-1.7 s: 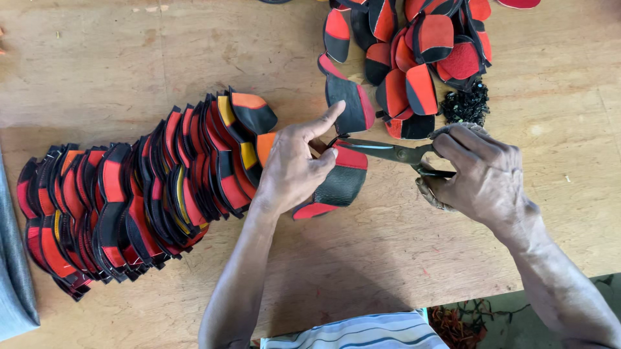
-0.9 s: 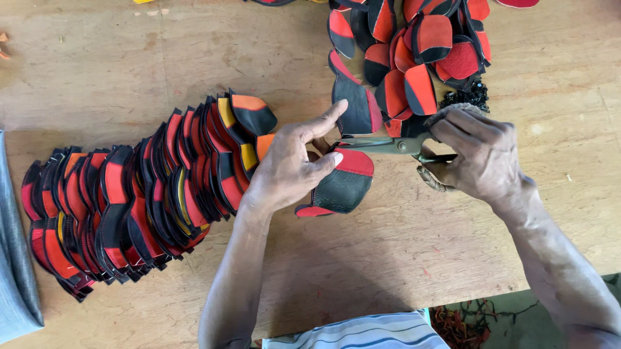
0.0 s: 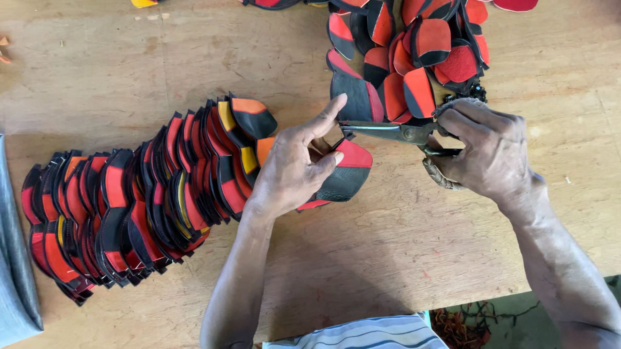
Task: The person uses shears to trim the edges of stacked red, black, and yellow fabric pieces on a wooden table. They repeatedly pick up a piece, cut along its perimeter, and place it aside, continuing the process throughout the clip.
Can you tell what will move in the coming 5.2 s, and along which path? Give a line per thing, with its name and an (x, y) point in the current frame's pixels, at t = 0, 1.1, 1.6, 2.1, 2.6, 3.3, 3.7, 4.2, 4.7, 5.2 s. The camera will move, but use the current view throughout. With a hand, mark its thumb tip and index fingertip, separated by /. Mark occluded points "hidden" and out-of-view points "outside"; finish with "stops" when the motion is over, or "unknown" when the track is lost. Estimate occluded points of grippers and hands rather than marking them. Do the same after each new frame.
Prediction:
metal shears with wrapped handles: (411, 134) (407, 148) (452, 86) (398, 145) (381, 159) (394, 167) (392, 161) (396, 153) (392, 142) (394, 139)
black and red fabric pair: (338, 179) (340, 173) (390, 215) (283, 137) (263, 121) stops
black and crimson fabric pair: (352, 90) (352, 90) (390, 116) (359, 152) (337, 191) (327, 204) (329, 205) (320, 199) stops
orange-red and dark grey fabric pair: hidden hidden hidden (362, 51) (341, 85) (326, 92) stops
long chain of linked fabric pieces: (366, 23) (366, 23) (366, 23) (366, 23) (333, 18) (328, 37) stops
left hand: (336, 158)/(337, 98) (337, 160)/(342, 90) (385, 202)/(393, 136) (256, 89)/(243, 52) (340, 138)/(325, 113) (328, 158)/(327, 113) (327, 164)/(328, 116) (324, 164)/(323, 110) stops
right hand: (435, 151)/(449, 131) (414, 161)/(426, 149) (415, 136)/(428, 122) (368, 178)/(381, 170) (369, 185)/(372, 177) (407, 178)/(417, 156) (410, 177)/(419, 156) (408, 157)/(421, 153) (409, 158)/(415, 136) (412, 153)/(422, 135)

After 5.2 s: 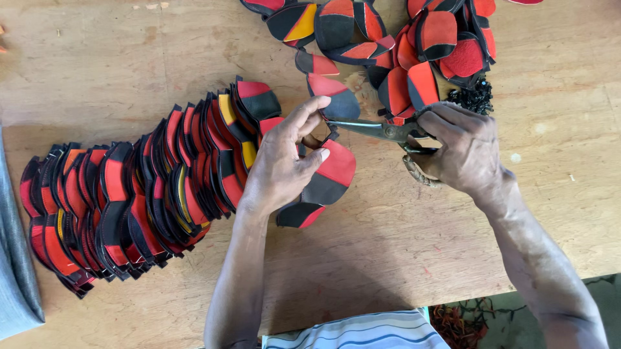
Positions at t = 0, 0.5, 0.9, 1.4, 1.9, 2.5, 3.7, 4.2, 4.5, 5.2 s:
metal shears with wrapped handles: (396, 133) (412, 151) (400, 150) (430, 124) (406, 111) (398, 125) (403, 151) (400, 148) (400, 145) (399, 142)
black and crimson fabric pair: (320, 189) (322, 186) (324, 187) (330, 181) (291, 135) (235, 107) (255, 123) stops
orange-red and dark grey fabric pair: (327, 87) (327, 84) (330, 84) (326, 78) (352, 116) (348, 125) (327, 185) (333, 187) (334, 192) (336, 186)
crimson fabric pair with black edges: hidden hidden hidden hidden hidden hidden (319, 85) (324, 89) (330, 91) (328, 87)
left hand: (324, 152)/(323, 99) (323, 150)/(322, 97) (329, 153)/(327, 98) (330, 153)/(325, 97) (273, 84)/(272, 57) (269, 147)/(265, 108) (335, 147)/(329, 98) (331, 154)/(331, 101) (331, 154)/(334, 105) (328, 152)/(330, 94)
right hand: (414, 147)/(424, 129) (415, 168)/(433, 161) (402, 170)/(419, 156) (422, 158)/(415, 145) (373, 144)/(390, 140) (367, 154)/(381, 147) (425, 168)/(430, 140) (427, 163)/(426, 135) (423, 157)/(428, 132) (419, 143)/(430, 134)

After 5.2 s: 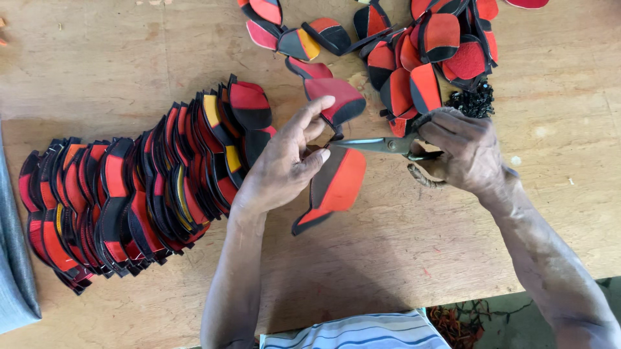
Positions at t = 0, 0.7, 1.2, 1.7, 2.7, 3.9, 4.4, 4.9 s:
metal shears with wrapped handles: (397, 145) (401, 132) (417, 133) (396, 147) (436, 93) (385, 117) (345, 69) (374, 62)
orange-red and dark grey fabric pair: (334, 188) (332, 183) (327, 177) (333, 181) (349, 190) (263, 112) stops
crimson fabric pair with black edges: (327, 89) (324, 90) (318, 90) (325, 89) (343, 91) (320, 167) (307, 173) (316, 186)
long chain of linked fabric pieces: (299, 44) (299, 44) (299, 44) (299, 44) (299, 44) (283, 3) (318, 31) (354, 20)
left hand: (327, 154)/(329, 97) (325, 155)/(325, 99) (321, 154)/(318, 92) (326, 165)/(330, 98) (343, 170)/(345, 101) (320, 121)/(314, 97) (315, 127)/(309, 104) (324, 137)/(303, 114)
right hand: (416, 147)/(427, 138) (421, 152)/(428, 130) (431, 150)/(443, 146) (402, 167)/(418, 152) (432, 111)/(413, 119) (367, 121)/(367, 105) (325, 93)/(332, 69) unknown

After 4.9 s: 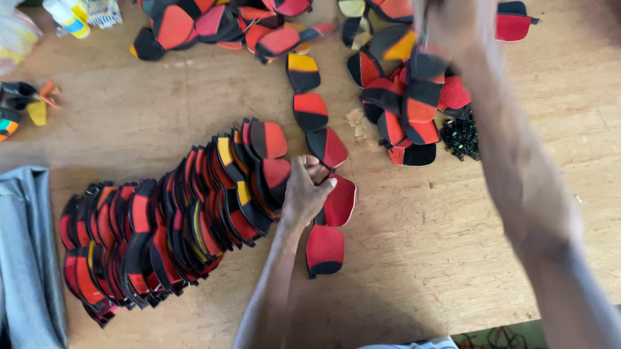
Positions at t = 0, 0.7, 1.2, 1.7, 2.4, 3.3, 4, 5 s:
metal shears with wrapped handles: (373, 113) (409, 104) (414, 158) (406, 184) (406, 179) (422, 159) (361, 163) (410, 166)
crimson fabric pair with black edges: (331, 223) (368, 212) (341, 206) (346, 212) (349, 211) (345, 211) (354, 215) (340, 213)
orange, black and crimson fabric pair: (318, 130) (370, 114) (348, 132) (353, 137) (354, 137) (350, 138) stops
long chain of linked fabric pieces: (349, 85) (386, 71) stops
left hand: (335, 178)/(316, 158) (365, 181)/(370, 148) (341, 173)/(340, 132) (341, 178)/(344, 135) (345, 181)/(344, 136) (344, 182)/(337, 134) (357, 182)/(351, 141) (340, 182)/(335, 134)

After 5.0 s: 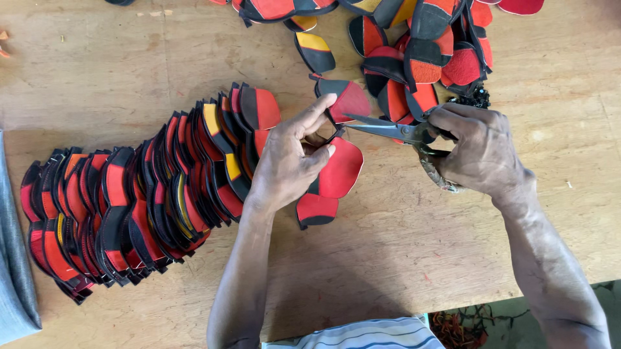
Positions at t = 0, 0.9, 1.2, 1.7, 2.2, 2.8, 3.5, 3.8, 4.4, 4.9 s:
metal shears with wrapped handles: (409, 134) (418, 145) (405, 147) (436, 97) (399, 120) (407, 124) (419, 154) (409, 149) (401, 149) (411, 142)
crimson fabric pair with black edges: (331, 184) (333, 179) (333, 179) (355, 187) (281, 129) (241, 105) (260, 124) stops
orange, black and crimson fabric pair: (343, 98) (346, 91) (346, 94) (357, 93) (353, 113) (355, 121) (350, 173) (347, 180) (352, 178) (345, 179)
yellow and black fabric pair: (312, 47) (312, 47) (312, 47) (312, 47) (312, 47) (312, 47) (348, 88) (344, 90) (346, 98) (345, 99)
long chain of linked fabric pieces: (394, 15) (394, 15) (394, 15) (394, 15) (394, 15) (394, 15) (327, 42) (315, 49) stops
left hand: (332, 150)/(328, 93) (333, 151)/(331, 90) (336, 152)/(333, 91) (355, 161)/(354, 100) (265, 90)/(254, 46) (278, 127)/(272, 84) (350, 135)/(349, 90) (340, 140)/(340, 89) (347, 144)/(344, 85) (339, 145)/(335, 90)
right hand: (425, 146)/(432, 129) (418, 162)/(429, 148) (410, 165)/(422, 152) (424, 122)/(415, 126) (368, 147)/(383, 143) (371, 156)/(386, 148) (404, 180)/(420, 174) (425, 165)/(435, 142) (416, 165)/(425, 142) (415, 147)/(429, 141)

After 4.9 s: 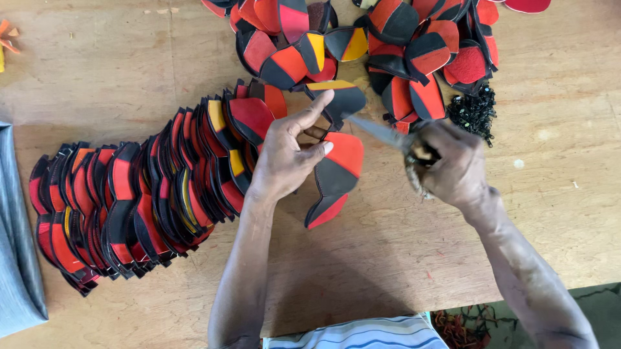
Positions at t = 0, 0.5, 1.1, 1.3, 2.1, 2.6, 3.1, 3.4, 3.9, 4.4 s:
metal shears with wrapped handles: (405, 142) (403, 134) (412, 139) (404, 144) (422, 117) (404, 119) (409, 132) (409, 133) (410, 134) (427, 110)
orange, black and crimson fabric pair: (335, 180) (328, 184) (320, 179) (319, 176) (332, 183) (265, 138) (252, 138) (260, 148) (251, 121) (251, 121)
yellow and black fabric pair: (337, 100) (335, 100) (332, 96) (335, 94) (348, 95) (364, 143) (360, 149) (359, 150) (363, 148) (380, 176)
long chain of linked fabric pieces: (307, 54) (307, 54) (307, 54) (307, 54) (307, 54) (307, 54) (307, 54) (307, 54) (340, 30) (370, 54)
long stack of fabric pieces: (154, 192) (154, 192) (154, 192) (154, 192) (154, 192) (154, 192) (147, 197) (150, 192) (168, 181) (168, 181)
left hand: (331, 146)/(328, 91) (327, 148)/(327, 91) (320, 148)/(322, 88) (320, 146)/(324, 87) (332, 153)/(339, 89) (254, 106)/(244, 65) (258, 141)/(249, 101) (263, 114)/(241, 69) (324, 64)/(310, 34) (361, 155)/(355, 126)
right hand: (408, 148)/(422, 141) (420, 139)/(437, 135) (418, 146)/(432, 141) (410, 157)/(417, 146) (413, 138)/(407, 136) (378, 156)/(389, 149) (375, 171)/(388, 163) (375, 174)/(389, 165) (373, 174)/(388, 169) (402, 128)/(391, 127)

